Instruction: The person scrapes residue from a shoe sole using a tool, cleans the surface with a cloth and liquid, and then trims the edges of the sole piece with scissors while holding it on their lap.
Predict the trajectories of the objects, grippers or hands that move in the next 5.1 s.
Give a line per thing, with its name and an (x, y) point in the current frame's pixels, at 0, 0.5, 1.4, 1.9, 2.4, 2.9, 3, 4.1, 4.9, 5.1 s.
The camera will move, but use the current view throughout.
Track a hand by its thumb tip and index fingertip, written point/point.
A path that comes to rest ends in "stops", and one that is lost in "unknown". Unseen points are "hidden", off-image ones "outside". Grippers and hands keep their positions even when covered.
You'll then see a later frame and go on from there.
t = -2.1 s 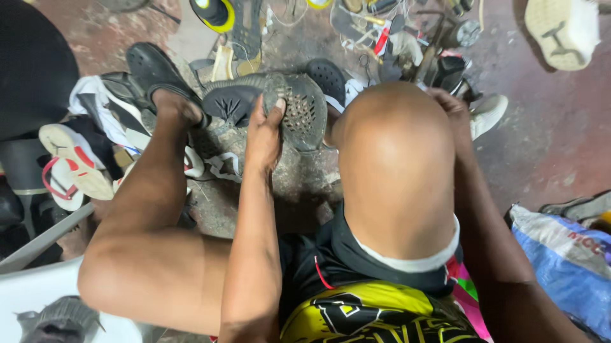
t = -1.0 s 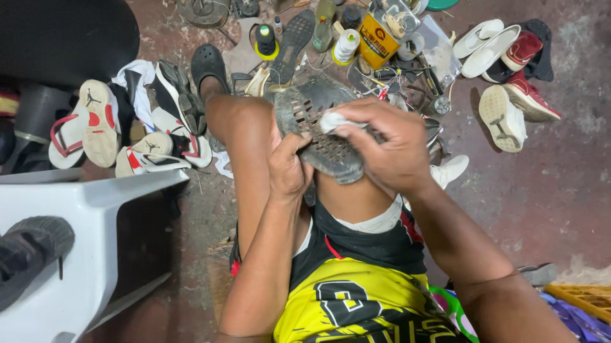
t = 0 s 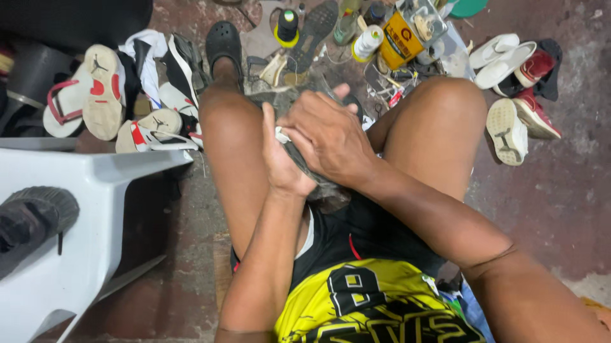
dark perforated rubber sole piece: (307, 129) (298, 126) (302, 161) (298, 137) (286, 141) (281, 141) (282, 140) (291, 144) (281, 139) (282, 138)
small white cloth wad: (283, 134) (294, 172) (286, 139) (282, 155) (295, 170) (306, 140) (303, 148) (312, 123) (302, 184) (291, 185)
left hand: (264, 102)/(332, 88) (253, 105)/(311, 88) (267, 123)/(310, 116) (262, 120)/(316, 112) (244, 116)/(299, 102) (236, 119)/(288, 96) (235, 121)/(287, 93) (249, 115)/(298, 105) (241, 121)/(294, 96) (244, 121)/(294, 99)
right hand: (290, 137)/(289, 127) (289, 173)/(291, 161) (287, 143)/(288, 130) (287, 163)/(286, 156) (307, 172)/(305, 167) (313, 152)/(314, 147) (306, 153)/(309, 148) (315, 135)/(316, 122) (300, 187)/(299, 181) (291, 188)/(289, 179)

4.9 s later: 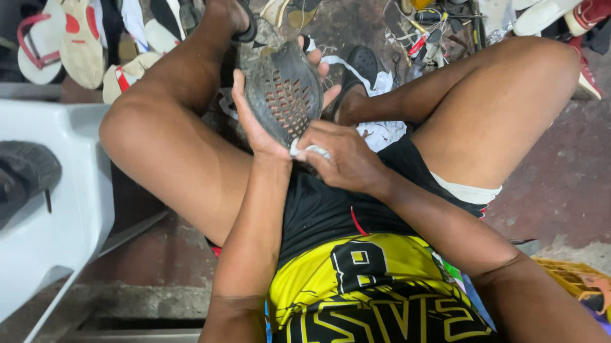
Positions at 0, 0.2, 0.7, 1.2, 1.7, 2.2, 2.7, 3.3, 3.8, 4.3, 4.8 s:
dark perforated rubber sole piece: (284, 93) (284, 92) (272, 90) (284, 85) (294, 97) (317, 77) (393, 25) (401, 34) outside stops
small white cloth wad: (305, 150) (294, 150) (338, 136) (314, 128) (308, 68) (428, 93) (586, 28) (457, 67) (415, 82) (418, 68) (423, 77)
left hand: (235, 70)/(300, 39) (238, 71)/(300, 44) (221, 65)/(281, 30) (241, 68)/(298, 45) (254, 70)/(302, 50) (301, 79)/(302, 56) (389, 56)/(383, 39) (400, 95)/(393, 97) (409, 79)/(410, 80) (409, 74)/(407, 71) (419, 78)/(418, 79)
right hand: (304, 153)/(302, 146) (293, 155)/(291, 143) (326, 140)/(329, 131) (305, 139)/(305, 132) (309, 82)/(310, 78) (417, 91)/(419, 85) (599, 36)/(597, 41) (462, 68)/(462, 68) (421, 80)/(420, 81) (420, 74)/(421, 69) (430, 72)/(427, 73)

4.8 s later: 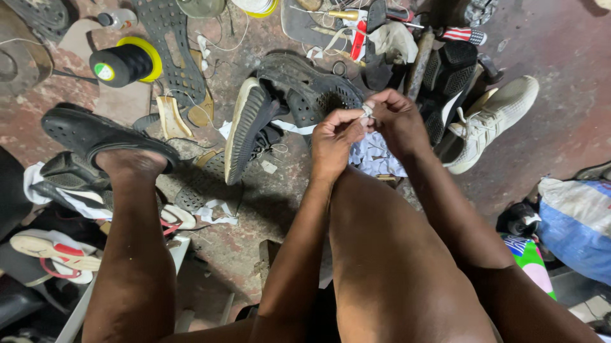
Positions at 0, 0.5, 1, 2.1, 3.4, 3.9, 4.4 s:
small white cloth wad: (367, 112) (358, 113) (359, 112) (325, 70) (358, 69) (358, 90) (357, 89)
clear bottle with green label: (202, 6) (202, 6) (202, 6) (297, 109) (195, 38) (191, 29) (201, 28)
left hand: (363, 121)/(363, 115) (281, 109)/(281, 108) (226, 23)/outside (304, 134)/(292, 95) (218, 57)/(172, 21) (211, 41)/(162, 16) (222, 31)/(168, 6)
right hand: (372, 101)/(369, 103) (360, 113)/(356, 109) (362, 111)/(358, 109) (325, 70)/(320, 63) (364, 68)/(353, 60) (363, 88)/(354, 85) (362, 88)/(353, 83)

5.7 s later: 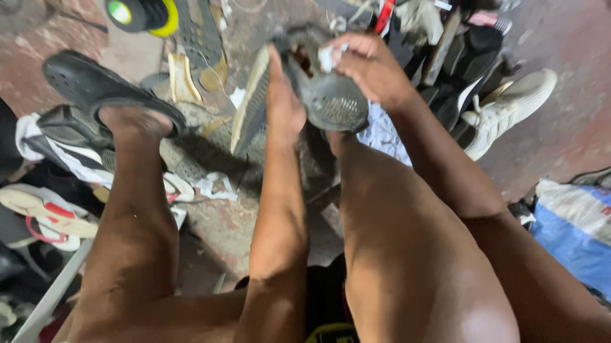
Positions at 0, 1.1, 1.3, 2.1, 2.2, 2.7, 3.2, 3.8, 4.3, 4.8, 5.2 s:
dark perforated rubber sole piece: (327, 88) outside outside outside outside outside outside outside outside outside outside
small white cloth wad: (330, 57) outside outside outside outside outside outside outside outside outside outside
right hand: (334, 55)/(323, 52) outside outside outside outside outside outside outside outside outside outside

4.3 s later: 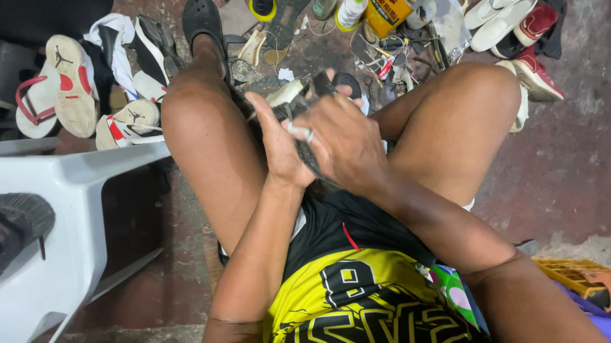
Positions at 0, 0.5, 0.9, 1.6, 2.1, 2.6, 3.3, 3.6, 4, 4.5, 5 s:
dark perforated rubber sole piece: (307, 124) (320, 127) (313, 125) (310, 125) (303, 126) (300, 126) (297, 125) (298, 125) (308, 129) (309, 117) (305, 133)
small white cloth wad: (298, 131) (327, 193) (345, 150) (307, 163) (344, 164) (340, 158) (328, 161) (326, 155) (320, 151) (300, 147) (334, 152)
left hand: (245, 97)/(329, 76) (238, 87)/(321, 76) (246, 87)/(321, 76) (255, 90)/(338, 85) (230, 92)/(313, 75) (225, 109)/(302, 71) (225, 111)/(303, 71) (227, 107)/(307, 77) (244, 106)/(333, 85) (248, 103)/(338, 81) (238, 101)/(327, 81)
right hand: (309, 137)/(299, 125) (335, 197)/(326, 188) (340, 152)/(338, 146) (318, 170)/(307, 156) (339, 166)/(339, 158) (333, 160)/(335, 150) (326, 163)/(327, 154) (326, 156)/(325, 149) (323, 157)/(319, 149) (305, 154)/(300, 146) (330, 152)/(340, 146)

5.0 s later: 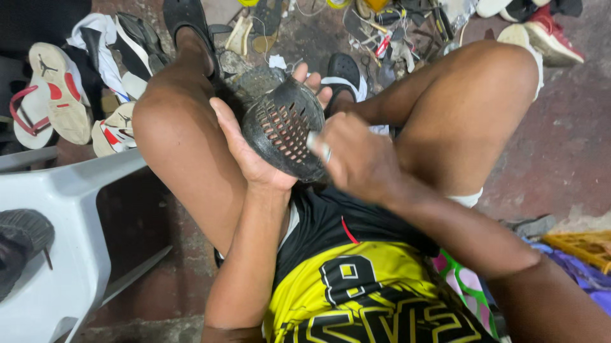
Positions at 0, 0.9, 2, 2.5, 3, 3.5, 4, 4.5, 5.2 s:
dark perforated rubber sole piece: (284, 129) (292, 133) (291, 117) (292, 141) (286, 126) (295, 156) (288, 134) (298, 156) (290, 150)
small white cloth wad: (318, 146) (344, 95) (341, 137) (348, 178) (289, 174) (277, 109) (280, 162) (294, 134) (311, 144)
left hand: (209, 104)/(302, 70) (228, 106)/(307, 80) (230, 78)/(301, 72) (213, 100)/(268, 54) (231, 96)/(270, 53) (241, 100)/(291, 62) (229, 98)/(279, 52) (244, 103)/(295, 66) (230, 99)/(283, 59)
right hand: (314, 146)/(324, 139) (335, 95)/(337, 90) (330, 139)/(340, 137) (334, 180)/(340, 177) (289, 163)/(286, 156) (279, 124)/(280, 115) (289, 166)/(281, 157) (301, 133)/(294, 119) (315, 141)/(312, 133)

